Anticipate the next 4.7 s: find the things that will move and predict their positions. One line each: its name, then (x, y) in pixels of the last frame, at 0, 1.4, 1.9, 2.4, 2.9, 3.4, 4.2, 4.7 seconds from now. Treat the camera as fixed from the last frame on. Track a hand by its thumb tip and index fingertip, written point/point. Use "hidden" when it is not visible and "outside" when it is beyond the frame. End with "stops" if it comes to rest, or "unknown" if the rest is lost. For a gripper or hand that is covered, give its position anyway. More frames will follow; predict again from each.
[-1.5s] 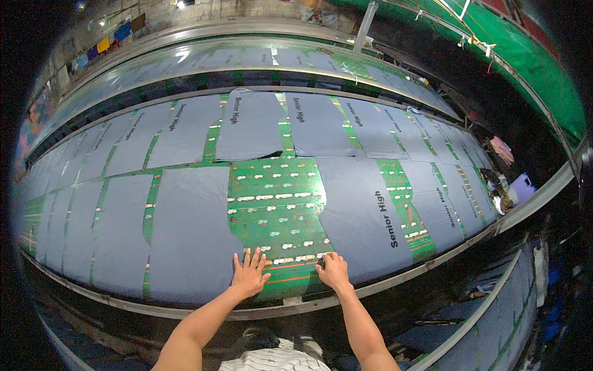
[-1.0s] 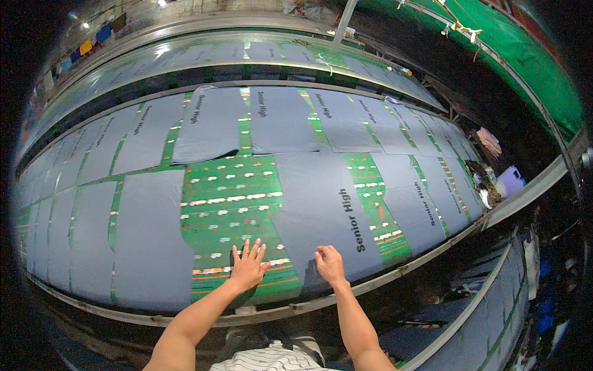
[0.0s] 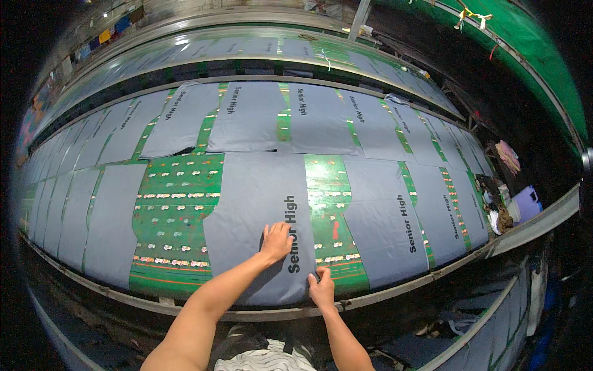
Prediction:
blue-gray Senior High fabric panel: (262, 224) (290, 236) (250, 220) (231, 218) (224, 218) stops
left hand: (291, 239)/(289, 227) (301, 131)/(297, 127) (207, 168)/(207, 171) (188, 238)/(184, 227) (196, 290)/(197, 286) (194, 280)/(190, 275) (173, 271)/(178, 267) (215, 295)/(209, 293)
right hand: (309, 276)/(314, 273) (326, 300)/(329, 275) (211, 281)/(202, 261) (188, 279)/(180, 260) (223, 302)/(230, 295) (236, 279)/(244, 281) (242, 269)/(247, 262) (223, 295)/(226, 284)

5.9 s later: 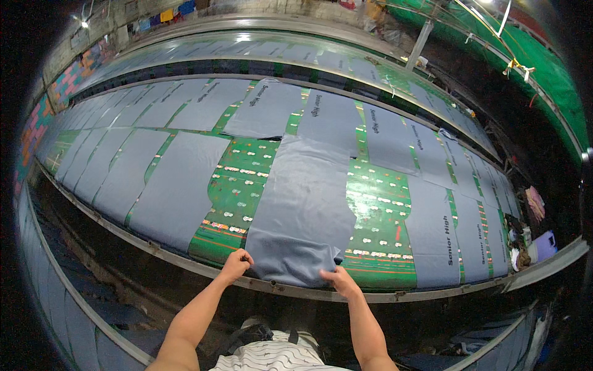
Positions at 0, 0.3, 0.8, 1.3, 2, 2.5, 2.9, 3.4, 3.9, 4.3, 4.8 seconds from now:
left hand: (246, 266)/(250, 264) (243, 265)/(246, 263) (249, 256)/(249, 253) (244, 258)/(243, 257) (248, 251)/(247, 248) (247, 253)/(244, 251) (251, 246)/(248, 242) (267, 188)/(268, 183) (266, 176)/(268, 168) (263, 195)/(264, 187) (248, 252)/(246, 238)
right hand: (320, 275)/(319, 269) (325, 268)/(325, 268) (331, 265)/(332, 264) (329, 270)/(331, 272) (338, 260)/(348, 252) (340, 261)/(351, 253) (342, 254)/(356, 246) (335, 207)/(341, 195) (337, 190)/(340, 179) (336, 200)/(342, 189) (345, 254)/(353, 242)

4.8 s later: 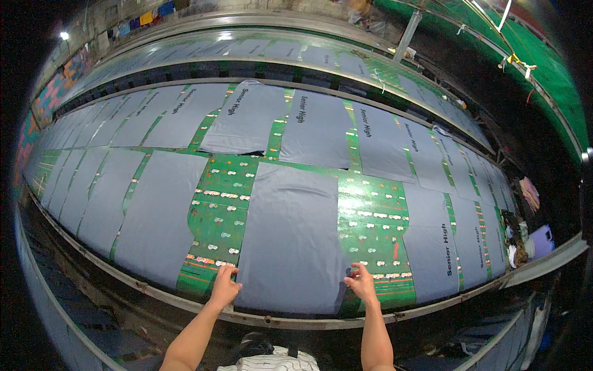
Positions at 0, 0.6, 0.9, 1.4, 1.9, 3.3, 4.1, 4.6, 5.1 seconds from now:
left hand: (241, 284)/(237, 270) (237, 288)/(233, 273) (235, 285)/(231, 271) (277, 292)/(278, 272) (284, 224)/(289, 206) (301, 259)/(296, 239) (358, 278)/(350, 259) (375, 278)/(372, 261) (426, 258)/(424, 244)
right hand: (344, 280)/(352, 266) (343, 295)/(346, 284) (343, 294)/(347, 285) (287, 289)/(287, 274) (289, 222)/(296, 206) (344, 267)/(353, 254) (391, 292)/(396, 284) (416, 280)/(416, 277) (447, 279)/(451, 278)

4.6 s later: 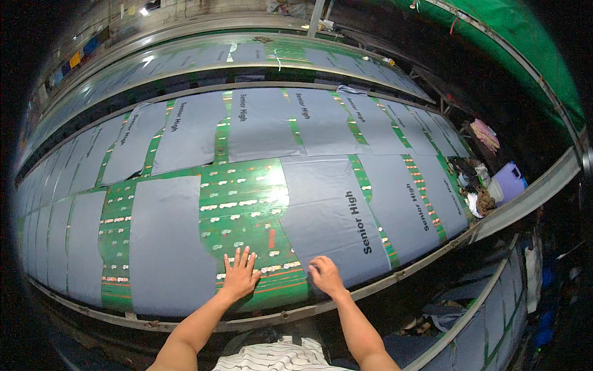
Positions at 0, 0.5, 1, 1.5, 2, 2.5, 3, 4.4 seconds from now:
blue-gray Senior High fabric panel: (329, 219) (329, 219) (332, 217) (340, 219) (332, 201) (274, 228) (272, 232) (274, 237)
left hand: (259, 273)/(252, 254) (327, 237)/(321, 221) (362, 210)/(359, 202) (358, 192)/(352, 183) (301, 158)/(304, 140) (226, 233)/(221, 216) (242, 283)/(217, 266) (235, 308)/(235, 306)
right hand: (312, 267)/(312, 264) (373, 255)/(380, 252) (371, 257)/(373, 253) (377, 269)/(379, 267) (349, 271)/(340, 263) (252, 287)/(250, 281) (250, 303)/(240, 295) (317, 291)/(317, 276)

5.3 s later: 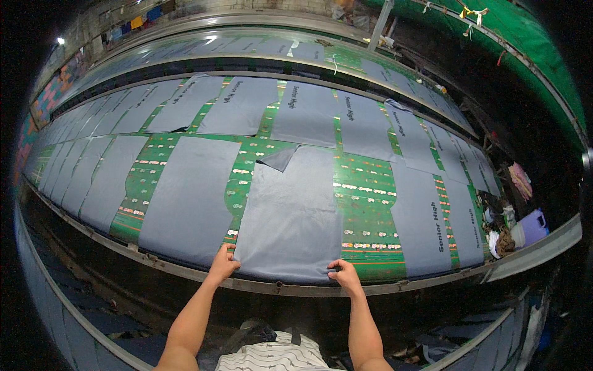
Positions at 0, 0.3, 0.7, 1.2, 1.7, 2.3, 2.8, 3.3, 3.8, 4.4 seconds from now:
left hand: (242, 264)/(235, 246) (239, 262)/(230, 246) (248, 233)/(249, 224) (265, 173)/(264, 161) (255, 177)/(249, 170) (263, 173)/(262, 162) (259, 166)/(259, 154) (242, 234)/(242, 229) (237, 248)/(236, 237) (236, 242)/(233, 231)
right hand: (329, 276)/(329, 269) (331, 267)/(334, 261) (336, 243)/(342, 239) (329, 205)/(331, 201) (328, 200)/(330, 196) (327, 183)/(329, 173) (327, 176)/(332, 165) (335, 230)/(337, 223) (333, 260)/(336, 249) (332, 248)/(336, 238)

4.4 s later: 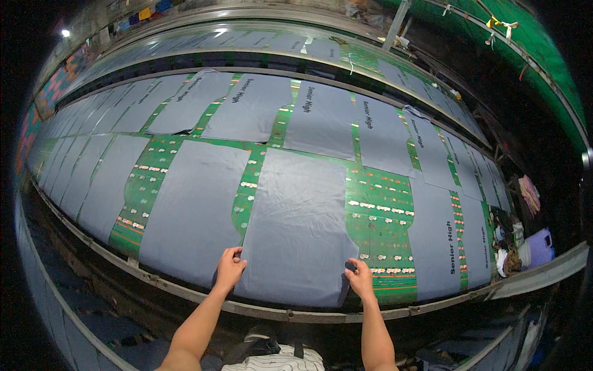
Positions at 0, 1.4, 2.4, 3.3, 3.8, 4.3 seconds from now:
left hand: (244, 263)/(240, 251) (264, 206)/(262, 193) (239, 275)/(237, 263) (292, 275)/(294, 254) (302, 199)/(301, 183) (293, 178)/(284, 161)
right hand: (345, 272)/(349, 261) (341, 211)/(347, 198) (344, 289)/(347, 279) (301, 270)/(301, 255) (309, 206)/(310, 189) (315, 178)/(325, 167)

